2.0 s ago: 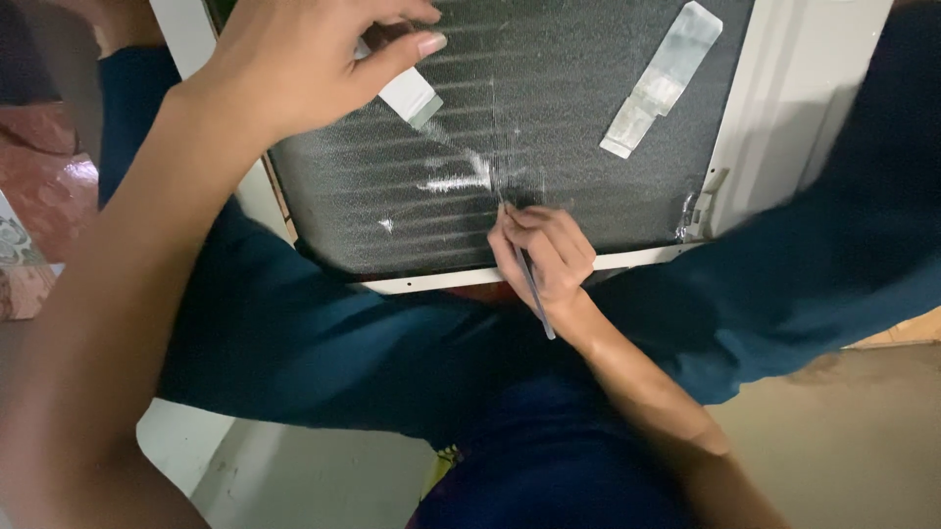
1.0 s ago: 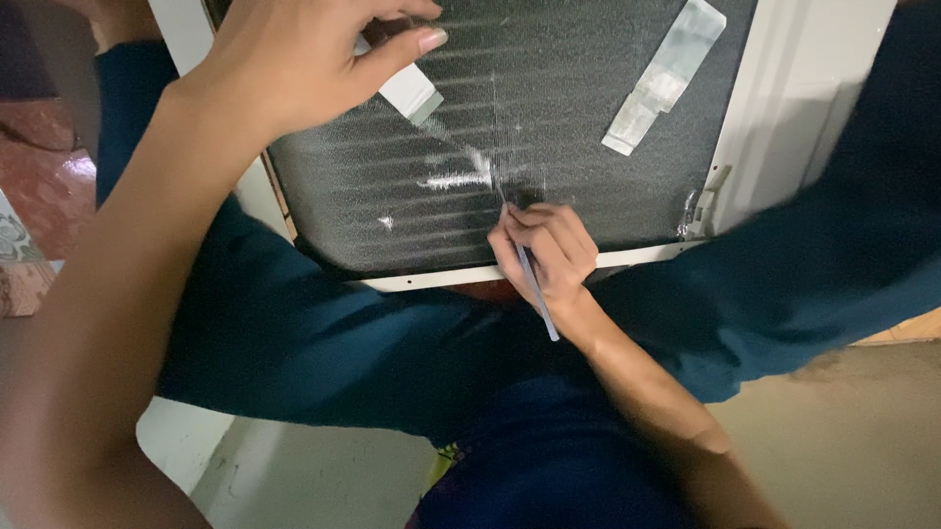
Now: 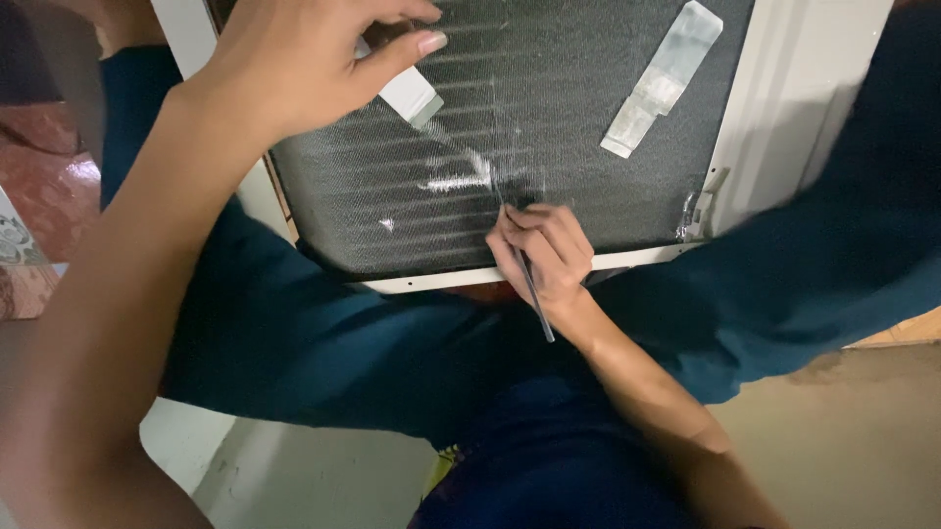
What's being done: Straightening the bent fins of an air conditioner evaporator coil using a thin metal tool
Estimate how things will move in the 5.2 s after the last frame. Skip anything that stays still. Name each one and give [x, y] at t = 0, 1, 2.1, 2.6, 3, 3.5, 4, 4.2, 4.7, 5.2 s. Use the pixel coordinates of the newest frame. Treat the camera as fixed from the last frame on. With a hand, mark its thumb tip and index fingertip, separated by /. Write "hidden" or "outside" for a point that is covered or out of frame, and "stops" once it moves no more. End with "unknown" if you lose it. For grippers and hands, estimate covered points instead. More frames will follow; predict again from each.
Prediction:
thin metal tweezers: [519, 259] [521, 260] [520, 251] [618, 237] [653, 222] [555, 255] [531, 248] stops
left hand: [425, 39]/[416, 12] [426, 40]/[419, 13] [427, 38]/[416, 14] [438, 55]/[437, 9] [470, 266]/[531, 191] [448, 187]/[486, 110] [446, 122]/[477, 56] stops
right hand: [496, 221]/[508, 230] [500, 221]/[511, 236] [496, 215]/[510, 230] [582, 190]/[598, 188] [628, 183]/[625, 176] [526, 233]/[535, 221] [504, 225]/[509, 217] [505, 231]/[510, 220] [505, 234]/[509, 223] [505, 227]/[511, 215]

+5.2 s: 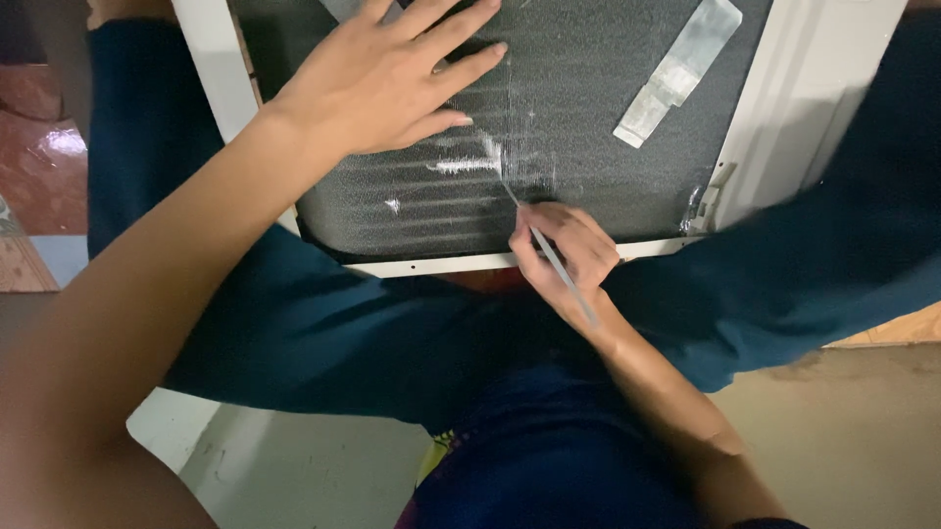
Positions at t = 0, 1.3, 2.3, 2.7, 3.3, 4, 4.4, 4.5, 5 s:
thin metal tweezers: [544, 247] [615, 242] [590, 239] [560, 250] [559, 245] [554, 253] [533, 254] [532, 253] [519, 241]
left hand: [466, 107]/[496, 39] [538, 196]/[538, 196] [514, 149]/[507, 142] [461, 50]/[458, 23] [463, 49]/[460, 20] [462, 50]/[465, 18] [463, 54]/[466, 20] [466, 56]/[467, 21] [466, 60]/[469, 29]
right hand: [519, 221]/[527, 209] [555, 232]/[582, 210] [573, 252]/[588, 233] [540, 245]/[556, 227] [540, 241]/[558, 227] [536, 242]/[553, 232] [520, 242]/[527, 237] [520, 246]/[525, 241] [514, 233]/[513, 215]

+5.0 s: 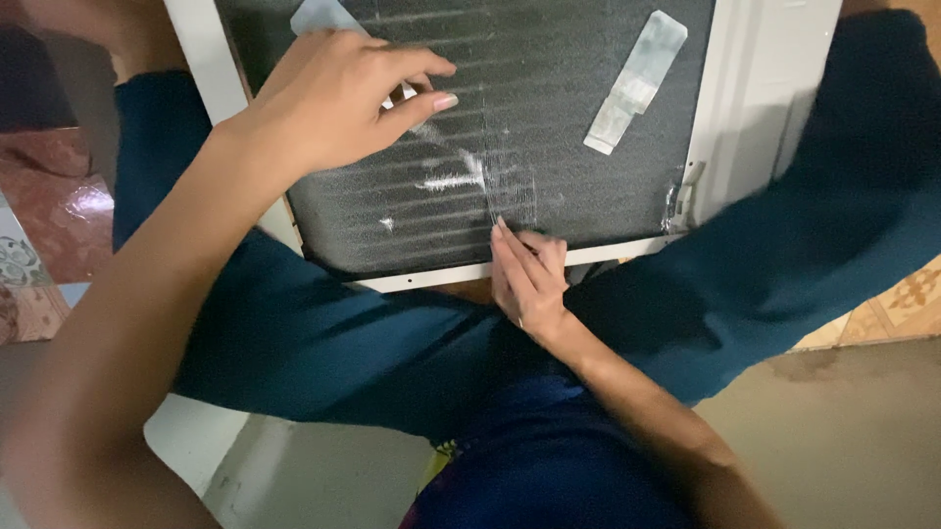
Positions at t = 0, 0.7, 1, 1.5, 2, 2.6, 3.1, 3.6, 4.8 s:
thin metal tweezers: [506, 253] [509, 243] [506, 245] [502, 241] [501, 232] [502, 231] [514, 252] stops
left hand: [439, 93]/[441, 67] [428, 91]/[430, 63] [430, 88]/[429, 61] [442, 93]/[437, 63] [443, 113]/[437, 71] [390, 72]/[379, 30] [360, 50]/[342, 8] [351, 23]/[312, 39] [346, 25]/[310, 31]
right hand: [501, 245]/[498, 229] [505, 242]/[498, 225] [504, 243]/[498, 225] [500, 228]/[495, 208] [498, 218]/[493, 196] [498, 218]/[493, 196] [511, 240]/[506, 223] [505, 248]/[500, 229] [504, 246]/[499, 227]

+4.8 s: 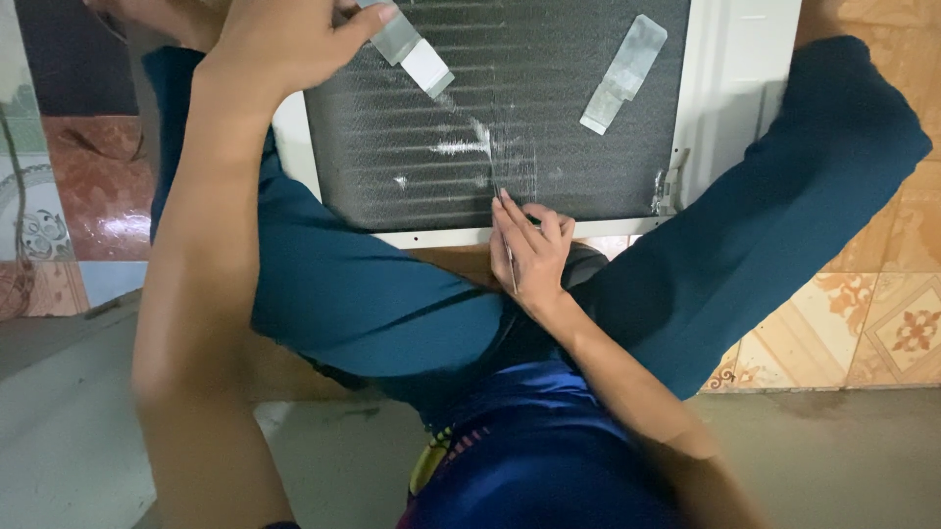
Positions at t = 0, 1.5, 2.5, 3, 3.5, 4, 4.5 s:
thin metal tweezers: [506, 228] [507, 216] [501, 216] [507, 214] [500, 212] [499, 211] [507, 208]
right hand: [500, 225]/[497, 201] [502, 202]/[503, 179] [499, 205]/[497, 183] [500, 203]/[501, 180] [497, 198]/[496, 176] [493, 200]/[495, 178] [502, 193]/[503, 168]

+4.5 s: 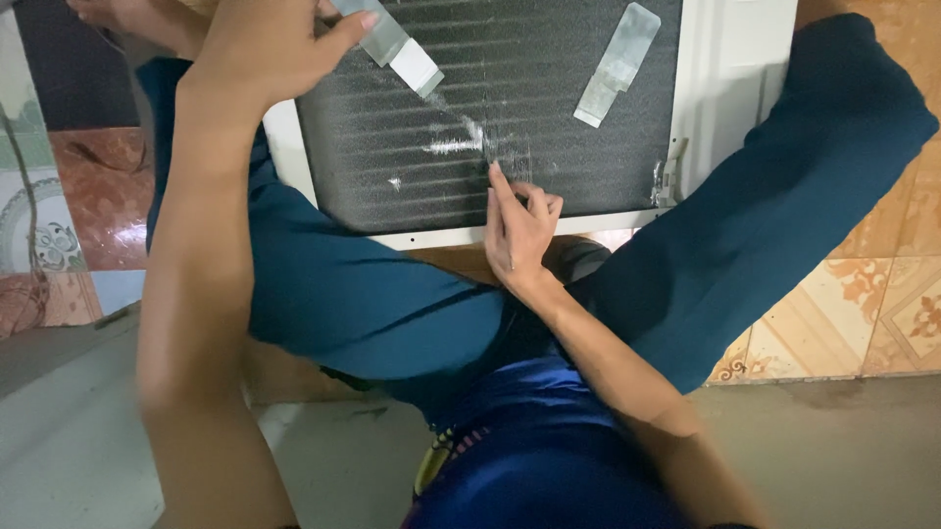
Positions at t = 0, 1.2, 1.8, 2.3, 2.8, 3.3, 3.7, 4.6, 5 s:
left hand: [364, 18]/[331, 33] [361, 25]/outside [365, 28]/[338, 13] [359, 29]/[339, 6] [364, 28]/[334, 29] [362, 31]/[335, 28] [362, 30]/[333, 27] [366, 33]/[335, 38] [360, 22]/[338, 25]
right hand: [494, 192]/[494, 166] [484, 203]/[482, 182] [487, 197]/[482, 175] [493, 197]/[490, 175] [488, 195]/[488, 172] [494, 188]/[494, 169] [489, 178]/[490, 175] [490, 173]/[487, 171] [493, 197]/[496, 199]

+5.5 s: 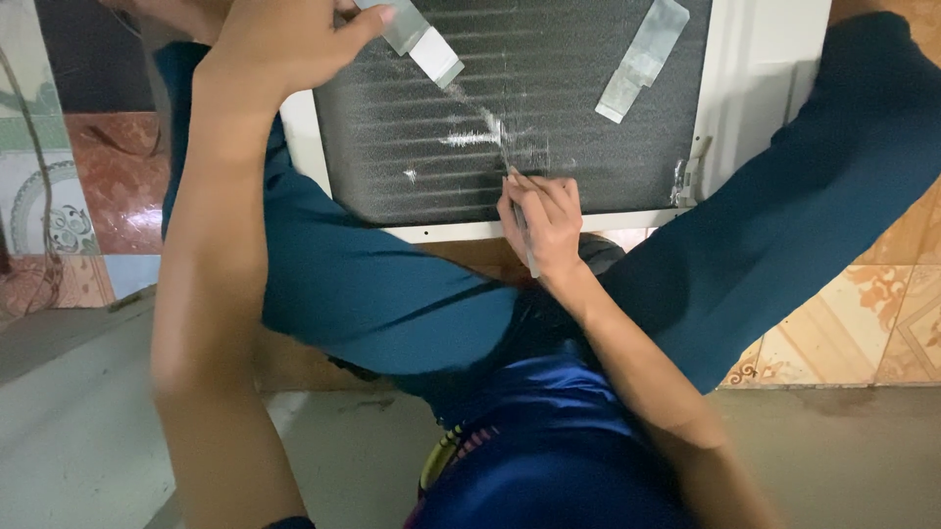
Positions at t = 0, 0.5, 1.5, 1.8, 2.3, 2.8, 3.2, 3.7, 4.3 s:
thin metal tweezers: [518, 210] [506, 204] [514, 203] [517, 200] [514, 199] [518, 201] [516, 198] [521, 188] [534, 218]
left hand: [377, 8]/[350, 16] [375, 7]/[348, 21] [379, 12]/outside [377, 14]/outside [378, 11]/outside [465, 113]/[472, 75] [463, 85]/[468, 46] [462, 84]/[466, 42] [460, 78]/[465, 32]
right hand: [510, 186]/[511, 188] [506, 176]/[503, 179] [510, 172]/[509, 179] [513, 170]/[512, 181] [508, 173]/[508, 174] [510, 175]/[510, 179] [509, 174]/[506, 173] [517, 164]/[515, 159] [522, 191]/[524, 194]

